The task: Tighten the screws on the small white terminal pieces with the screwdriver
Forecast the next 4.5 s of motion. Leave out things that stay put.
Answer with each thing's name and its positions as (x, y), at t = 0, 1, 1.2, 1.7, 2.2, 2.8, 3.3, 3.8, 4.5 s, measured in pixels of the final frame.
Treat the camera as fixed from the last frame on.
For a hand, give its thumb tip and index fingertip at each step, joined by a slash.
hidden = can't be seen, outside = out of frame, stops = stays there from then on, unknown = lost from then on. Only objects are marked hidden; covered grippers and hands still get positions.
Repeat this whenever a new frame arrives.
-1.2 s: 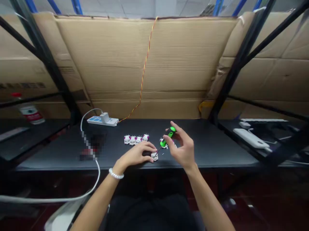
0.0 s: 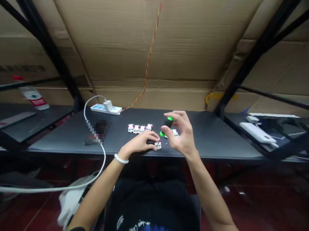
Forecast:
green and black screwdriver: (166, 127) (162, 123) (160, 125) (161, 122) (161, 122) (163, 121) (162, 122) (163, 123) (164, 124)
right hand: (164, 125)/(163, 115) (163, 120)/(158, 108) (155, 123)/(155, 113) (159, 117)/(155, 110) (159, 119)/(155, 108) (164, 117)/(158, 108) (161, 119)/(158, 109) (160, 121)/(160, 109) (162, 121)/(161, 110)

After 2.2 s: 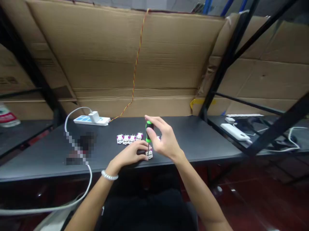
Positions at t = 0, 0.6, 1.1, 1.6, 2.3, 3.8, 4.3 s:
green and black screwdriver: (149, 132) (151, 131) (150, 132) (152, 133) (152, 133) (152, 132) (156, 132)
right hand: (148, 129)/(142, 118) (152, 127)/(146, 118) (150, 129)/(146, 120) (148, 131)/(147, 120) (150, 131)/(148, 120) (153, 132)/(150, 120) (158, 132)/(156, 118)

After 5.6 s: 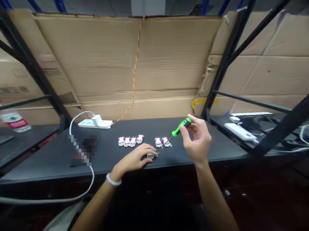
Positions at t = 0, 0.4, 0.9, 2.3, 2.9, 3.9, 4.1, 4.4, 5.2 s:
green and black screwdriver: (181, 128) (183, 127) (184, 127) (186, 127) (187, 127) (185, 127) (185, 128) (182, 129) (165, 136)
small white terminal piece: (151, 156) hidden hidden hidden hidden (151, 144) stops
small white terminal piece: (140, 139) (140, 139) (140, 139) (140, 139) (140, 139) (140, 140) (140, 140) (142, 148) (153, 158)
left hand: (154, 160)/(159, 156) (153, 158)/(160, 156) (156, 157)/(162, 158) (152, 155)/(165, 154) (146, 151)/(157, 152) (146, 142)/(152, 137) (138, 142)/(144, 138) (142, 151)/(146, 147) (151, 162)/(156, 155)
right hand: (181, 127)/(186, 116) (184, 126)/(190, 115) (185, 127)/(189, 115) (186, 126)/(190, 115) (186, 126)/(190, 115) (185, 126)/(189, 116) (185, 127)/(189, 116) (182, 128)/(186, 116) (165, 136)/(166, 123)

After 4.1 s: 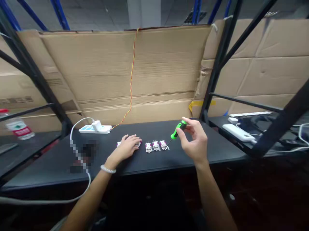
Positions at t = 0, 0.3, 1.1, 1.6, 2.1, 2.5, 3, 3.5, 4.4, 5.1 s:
green and black screwdriver: (178, 130) (176, 131) (160, 139) (159, 140) (154, 143) (155, 142) (155, 145) (156, 143) (158, 142) (154, 143)
small white terminal piece: (138, 144) (140, 152) (149, 162) stops
left hand: (137, 146)/(142, 142) (140, 155)/(143, 151) (149, 166)/(153, 159) (149, 166)/(153, 159) (150, 167)/(153, 159) (150, 166)/(154, 160) stops
right hand: (178, 129)/(181, 119) (175, 131)/(178, 119) (159, 139)/(160, 126) (159, 139)/(160, 126) (156, 144)/(154, 131) (158, 141)/(154, 131) (155, 142)/(153, 134) (153, 142)/(155, 130) (155, 140)/(157, 128) (151, 138)/(151, 130)

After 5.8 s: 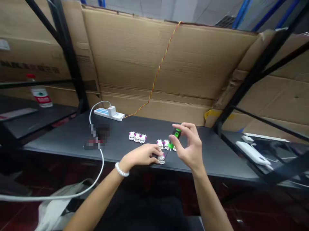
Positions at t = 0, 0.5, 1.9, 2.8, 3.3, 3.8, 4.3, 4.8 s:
green and black screwdriver: (175, 139) (173, 138) (173, 140) (176, 140) (178, 138) (190, 139) (194, 141) (197, 141)
left hand: (160, 162)/(164, 160) (160, 163)/(164, 161) (160, 162)/(164, 161) (164, 164)/(164, 160) (165, 163)/(165, 163) (162, 158)/(160, 161) (161, 157)/(159, 161) (165, 155)/(163, 158)
right hand: (173, 134)/(172, 125) (174, 134)/(172, 124) (172, 136)/(171, 128) (175, 136)/(175, 123) (179, 136)/(179, 120) (192, 138)/(197, 122) (197, 140)/(201, 125) (200, 140)/(203, 125)

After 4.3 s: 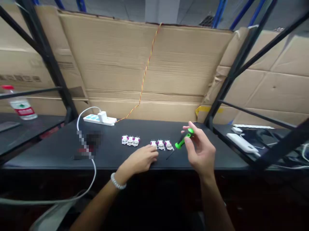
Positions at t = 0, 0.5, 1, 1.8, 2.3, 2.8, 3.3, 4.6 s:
green and black screwdriver: (183, 139) (186, 139) (186, 137) (164, 140) (166, 141) (166, 141) (165, 141) (153, 139)
left hand: (156, 158)/(154, 163) (159, 155)/(157, 159) (156, 150)/(157, 152) (150, 163)/(155, 157) (150, 164)/(155, 157) (150, 164)/(155, 157) (150, 164)/(155, 157) (150, 163)/(153, 160)
right hand: (186, 138)/(188, 122) (188, 137)/(190, 122) (187, 137)/(192, 122) (165, 140)/(169, 129) (166, 141)/(169, 129) (167, 141)/(170, 129) (166, 141)/(170, 129) (150, 136)/(149, 126)

